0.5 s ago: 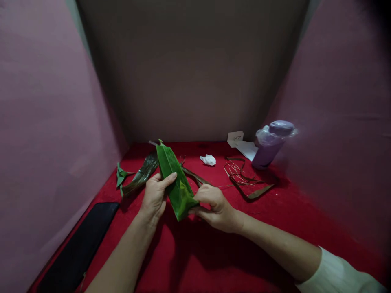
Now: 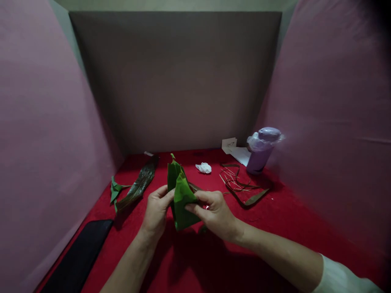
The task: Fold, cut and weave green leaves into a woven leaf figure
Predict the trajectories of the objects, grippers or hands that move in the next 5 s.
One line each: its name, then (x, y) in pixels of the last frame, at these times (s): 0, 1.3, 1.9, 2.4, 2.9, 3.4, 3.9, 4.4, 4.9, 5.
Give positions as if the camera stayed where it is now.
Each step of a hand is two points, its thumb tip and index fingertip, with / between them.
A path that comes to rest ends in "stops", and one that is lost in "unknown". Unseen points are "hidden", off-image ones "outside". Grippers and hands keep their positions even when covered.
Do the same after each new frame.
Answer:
stack of long green leaves: (183, 202) (195, 203) (195, 201) (196, 203) (195, 213) (185, 210) (175, 202) (150, 191) (157, 193) (159, 194)
red-handled scissors: (212, 205) (212, 205) (212, 205) (212, 205) (212, 205) (212, 205) (210, 201) (225, 211) (230, 218) (230, 218)
left hand: (181, 191)/(180, 185) (191, 197)/(196, 193) (194, 199)/(197, 191) (194, 200)/(196, 193) (197, 200)/(197, 198) (189, 194)/(188, 194) (176, 186)/(173, 184) (151, 178)/(148, 176) (158, 179)/(154, 176) (160, 180)/(156, 177)
right hand: (188, 206)/(186, 208) (195, 192)/(201, 194) (196, 191)/(203, 196) (194, 189)/(198, 184) (194, 191)/(197, 192) (208, 182)/(206, 183) (215, 209)/(212, 208) (234, 213)/(226, 206) (255, 215)/(247, 212) (264, 218)/(263, 221)

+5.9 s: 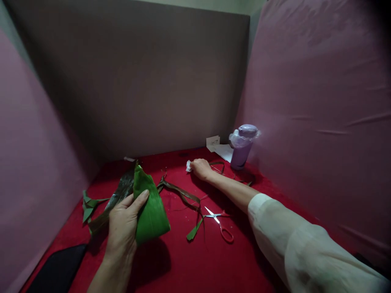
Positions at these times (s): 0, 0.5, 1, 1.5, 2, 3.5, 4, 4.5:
stack of long green leaves: (150, 210) (151, 212) (144, 211) (157, 214) (166, 216) (180, 238) (178, 239) (190, 245)
red-handled scissors: (219, 220) (219, 220) (219, 220) (219, 220) (224, 216) (208, 210) (207, 211) (226, 218)
left hand: (151, 194)/(147, 190) (152, 195)/(150, 192) (143, 193)/(140, 190) (158, 196)/(155, 193) (171, 200)/(167, 198) (190, 219)/(189, 219) (187, 219)/(186, 220) (201, 221)/(200, 225)
right hand: (192, 171)/(192, 167) (195, 164)/(195, 161) (191, 164)/(193, 161) (216, 198)/(223, 202) (238, 221)/(232, 220) (217, 228)/(206, 212) (215, 228)/(208, 217) (234, 234)/(224, 226)

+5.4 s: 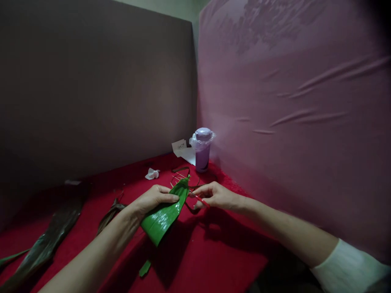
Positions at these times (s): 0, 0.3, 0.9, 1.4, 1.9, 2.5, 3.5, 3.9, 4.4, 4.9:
stack of long green leaves: (164, 215) (172, 209) (178, 207) (183, 205) (182, 206) (181, 203) (121, 242) (116, 237) (118, 237) (120, 238)
red-handled scissors: (195, 197) (203, 196) (209, 194) (213, 193) (213, 197) (211, 181) (194, 209) (183, 225) stops
left hand: (180, 199)/(177, 203) (188, 197)/(185, 201) (194, 195)/(192, 198) (198, 196)/(196, 199) (197, 198)/(195, 201) (192, 191)/(190, 195) (115, 224)/(119, 216) (101, 231)/(106, 220) (105, 229)/(110, 220) (105, 230)/(111, 221)
right hand: (196, 205)/(190, 198) (202, 205)/(198, 201) (207, 202)/(207, 203) (211, 201)/(212, 201) (210, 204)/(209, 202) (215, 189)/(211, 189) (142, 243)/(145, 214) (120, 257)/(124, 232) (127, 263)/(131, 224) (130, 258)/(135, 225)

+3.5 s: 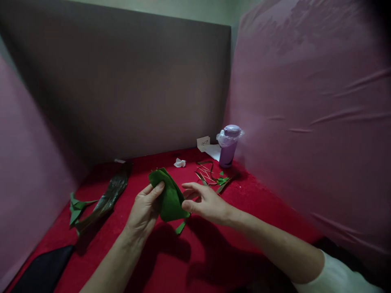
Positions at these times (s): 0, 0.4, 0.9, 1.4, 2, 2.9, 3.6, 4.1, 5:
stack of long green leaves: (169, 198) (164, 195) (165, 196) (166, 197) (171, 201) (194, 197) (179, 222) (178, 219) (174, 216)
red-handled scissors: (222, 191) (215, 201) stops
left hand: (167, 184)/(166, 181) (156, 187)/(157, 183) (157, 188)/(158, 184) (157, 189)/(159, 185) (168, 193)/(169, 187) (153, 191)/(171, 197) (174, 197)/(175, 200) (171, 195)/(174, 194) (163, 191)/(163, 194)
right hand: (183, 203)/(182, 186) (167, 210)/(168, 195) (172, 214)/(173, 190) (174, 212)/(176, 191) (179, 200)/(176, 194) (201, 165)/(201, 170) (181, 193)/(181, 197) (181, 195)/(183, 198) (184, 190)/(187, 193)

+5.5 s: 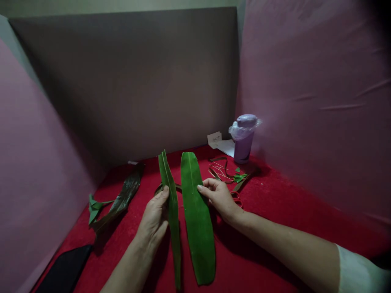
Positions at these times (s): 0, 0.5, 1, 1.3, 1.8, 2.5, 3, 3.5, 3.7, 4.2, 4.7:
left hand: (172, 189)/(173, 192) (178, 192)/(174, 198) (185, 195)/(179, 202) (186, 196)/(180, 201) (186, 197)/(181, 204) (185, 196)/(179, 195) (182, 195)/(180, 195) (184, 196)/(183, 196) (183, 196)/(183, 196) (184, 195)/(184, 192) (186, 197)/(186, 193)
right hand: (197, 186)/(201, 191) (197, 187)/(199, 192) (195, 189)/(196, 195) (194, 192)/(194, 196) (193, 193)/(193, 197) (192, 193)/(192, 198) (191, 199)/(194, 199) (191, 196)/(195, 199) (192, 196)/(195, 199) (192, 196)/(195, 199) (191, 199)/(195, 202)

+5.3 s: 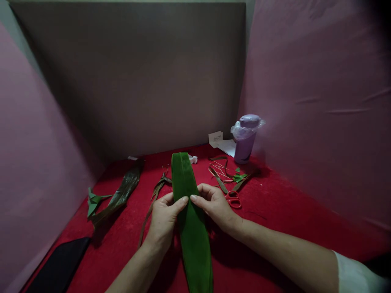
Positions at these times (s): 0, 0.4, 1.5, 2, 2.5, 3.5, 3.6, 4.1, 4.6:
stack of long green leaves: (192, 220) (193, 222) (190, 230) (197, 224) (191, 227) (185, 224) (187, 225) (189, 229) (188, 234)
left hand: (189, 198)/(189, 193) (193, 200)/(192, 195) (193, 204)/(190, 205) (189, 202)/(190, 193) (187, 199)/(183, 190) (186, 195)/(183, 189) (188, 196)/(186, 190) (188, 196)/(188, 195) (187, 193)/(190, 196)
right hand: (191, 197)/(194, 198) (193, 195)/(192, 192) (192, 205)/(187, 204) (192, 203)/(189, 198) (194, 203)/(186, 207) (201, 194)/(190, 187) (197, 191)/(192, 186) (191, 195)/(193, 199) (193, 197)/(193, 201)

